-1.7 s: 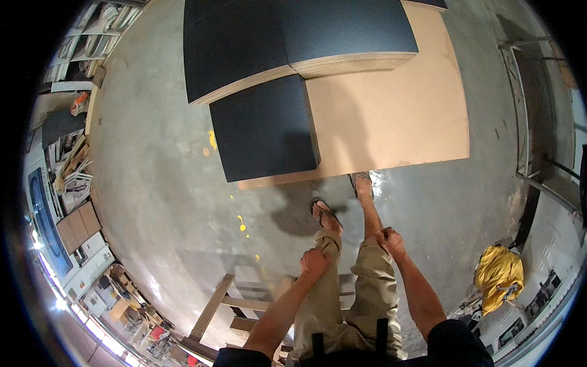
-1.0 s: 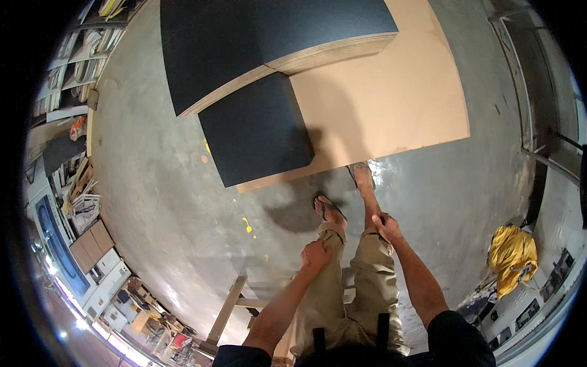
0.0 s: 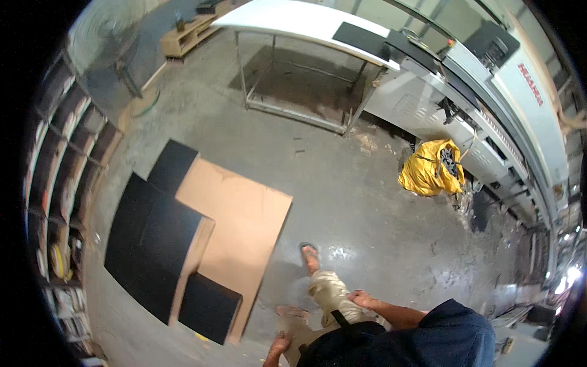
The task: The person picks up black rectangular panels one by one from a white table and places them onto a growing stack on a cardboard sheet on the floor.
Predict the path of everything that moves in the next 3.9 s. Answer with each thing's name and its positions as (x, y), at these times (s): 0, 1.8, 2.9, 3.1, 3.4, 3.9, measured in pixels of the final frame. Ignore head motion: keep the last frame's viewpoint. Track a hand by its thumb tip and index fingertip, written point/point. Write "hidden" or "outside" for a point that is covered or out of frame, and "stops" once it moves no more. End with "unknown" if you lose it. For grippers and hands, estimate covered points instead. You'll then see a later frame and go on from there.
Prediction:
black rectangular panel: (412, 50) (406, 35) (361, 38) stops
left hand: (292, 334)/(284, 333) (374, 44)/(366, 47) (338, 36)/(330, 37) stops
right hand: (347, 295)/(350, 297) (427, 75)/(425, 76) (389, 66)/(388, 69) (390, 65)/(389, 68) (389, 65)/(389, 67) (386, 71)/(390, 69)

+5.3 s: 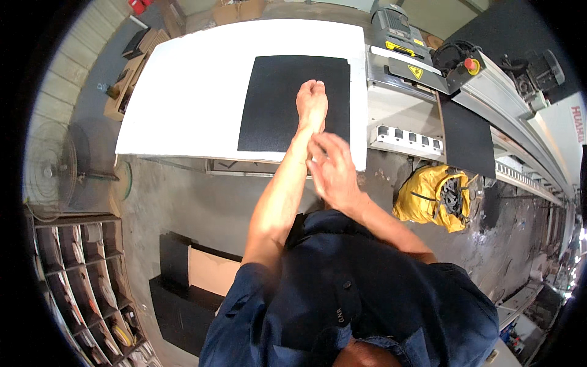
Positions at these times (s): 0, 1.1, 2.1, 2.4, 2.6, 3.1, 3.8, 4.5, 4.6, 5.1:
stack of black panels: (289, 104) (289, 104) (301, 108) (297, 104) (299, 104) (298, 103) stops
black rectangular panel: (468, 136) (468, 136) (302, 103) (296, 99) stops
left hand: (318, 82)/(316, 83) (345, 92)/(341, 92) (252, 126)/(240, 121) (253, 127)/(246, 130) stops
right hand: (312, 164)/(314, 144) (372, 155)/(372, 145) (351, 154)/(360, 143) (346, 144)/(353, 150) (345, 146)/(352, 154) (349, 144)/(350, 149) (348, 143)/(351, 146) (352, 206)/(352, 206) (349, 218)/(345, 214) (334, 207)/(333, 212)

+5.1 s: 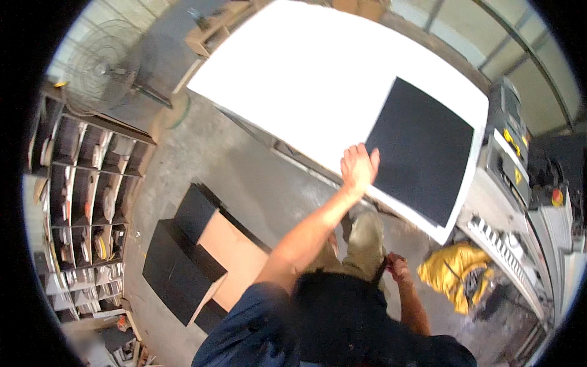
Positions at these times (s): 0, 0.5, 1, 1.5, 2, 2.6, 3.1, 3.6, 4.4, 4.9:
right hand: (391, 253)/(388, 257) (372, 206)/(372, 204) (371, 208)/(368, 207) (370, 205)/(365, 205) (370, 208)/(368, 206) (370, 204)/(366, 202) (369, 210)/(364, 209) (371, 205)/(366, 204) (373, 209)/(370, 207) (372, 210)/(369, 208)

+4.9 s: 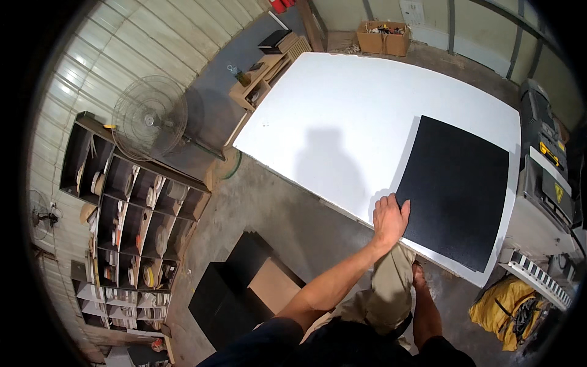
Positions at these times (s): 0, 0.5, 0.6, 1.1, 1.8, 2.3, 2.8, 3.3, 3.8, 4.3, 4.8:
stack of black panels: (454, 191) (454, 191) (454, 191) (454, 191) (454, 191) (454, 191) (454, 191) (460, 197) (446, 229) (435, 255) (459, 219)
black rectangular panel: hidden hidden hidden hidden (555, 260) (537, 239) (487, 210) (457, 197) hidden hidden hidden
left hand: (406, 202)/(394, 197) (407, 201)/(393, 195) (406, 201)/(392, 195) (406, 201)/(393, 196) (397, 200)/(384, 193) (513, 251)/(506, 243) (437, 214)/(423, 196) (412, 184)/(394, 181) (400, 218)/(388, 214) (409, 223)/(396, 203) (413, 164)/(414, 152)
right hand: (413, 256)/(411, 254) (413, 255)/(411, 252) (412, 254)/(410, 251) (409, 257)/(408, 254) (427, 309)/(423, 311) (537, 310)/(533, 304) (506, 279)/(506, 276) (495, 226)/(503, 224) (478, 260)/(481, 257) (469, 283)/(464, 289) (494, 258)/(496, 247)

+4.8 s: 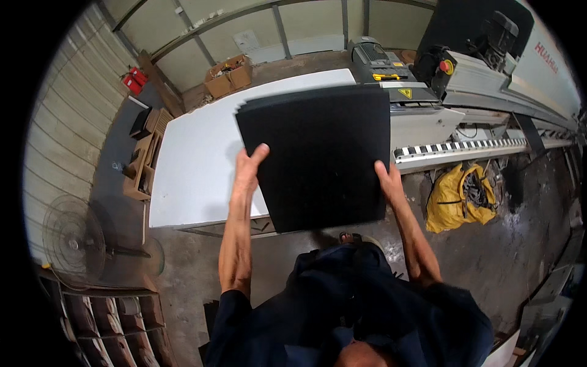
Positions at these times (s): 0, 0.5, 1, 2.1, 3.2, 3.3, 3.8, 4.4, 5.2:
stack of black panels: (319, 158) (299, 133) (299, 140) (292, 138) (291, 136) (291, 135) (269, 191) outside outside
left hand: (266, 147)/(266, 142) (243, 153)/(236, 134) (246, 126)/(230, 106) (315, 127)/(316, 112) (241, 150)/(235, 138) (241, 150)/(235, 139) (235, 229)/(222, 220) outside outside
right hand: (376, 164)/(376, 159) (361, 144)/(371, 112) (281, 128)/(291, 70) (307, 122)/(289, 80) (374, 132)/(371, 123) (374, 132)/(371, 123) (345, 127)/(327, 123) (292, 347)/(296, 344) outside

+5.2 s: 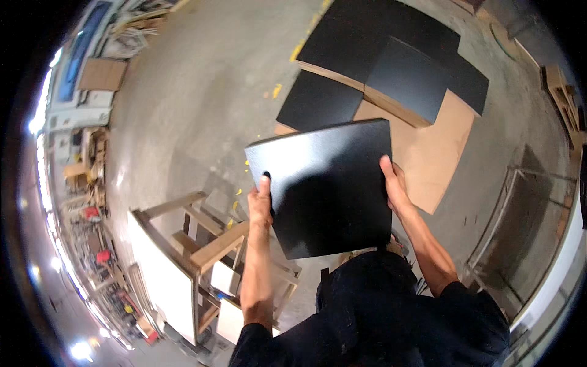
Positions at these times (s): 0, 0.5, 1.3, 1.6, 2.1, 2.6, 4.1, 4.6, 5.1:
stack of black panels: (326, 188) (303, 130) (315, 109) (311, 112) (316, 123) (318, 116) (320, 107) stops
left hand: (263, 179)/(263, 182) (280, 105)/(279, 114) (297, 87)/(295, 93) (297, 90)/(296, 94) (335, 107)/(333, 99) (300, 96)/(289, 89) (302, 89)/(299, 94) (272, 156)/(269, 147) (271, 173)/(269, 169)
right hand: (384, 159)/(377, 164) (345, 120)/(345, 135) (351, 104)/(355, 121) (347, 121)/(347, 133) (325, 161)/(322, 158) (325, 151)/(322, 148) (361, 109)/(363, 120) (328, 201)/(331, 207) (323, 208)/(323, 211)

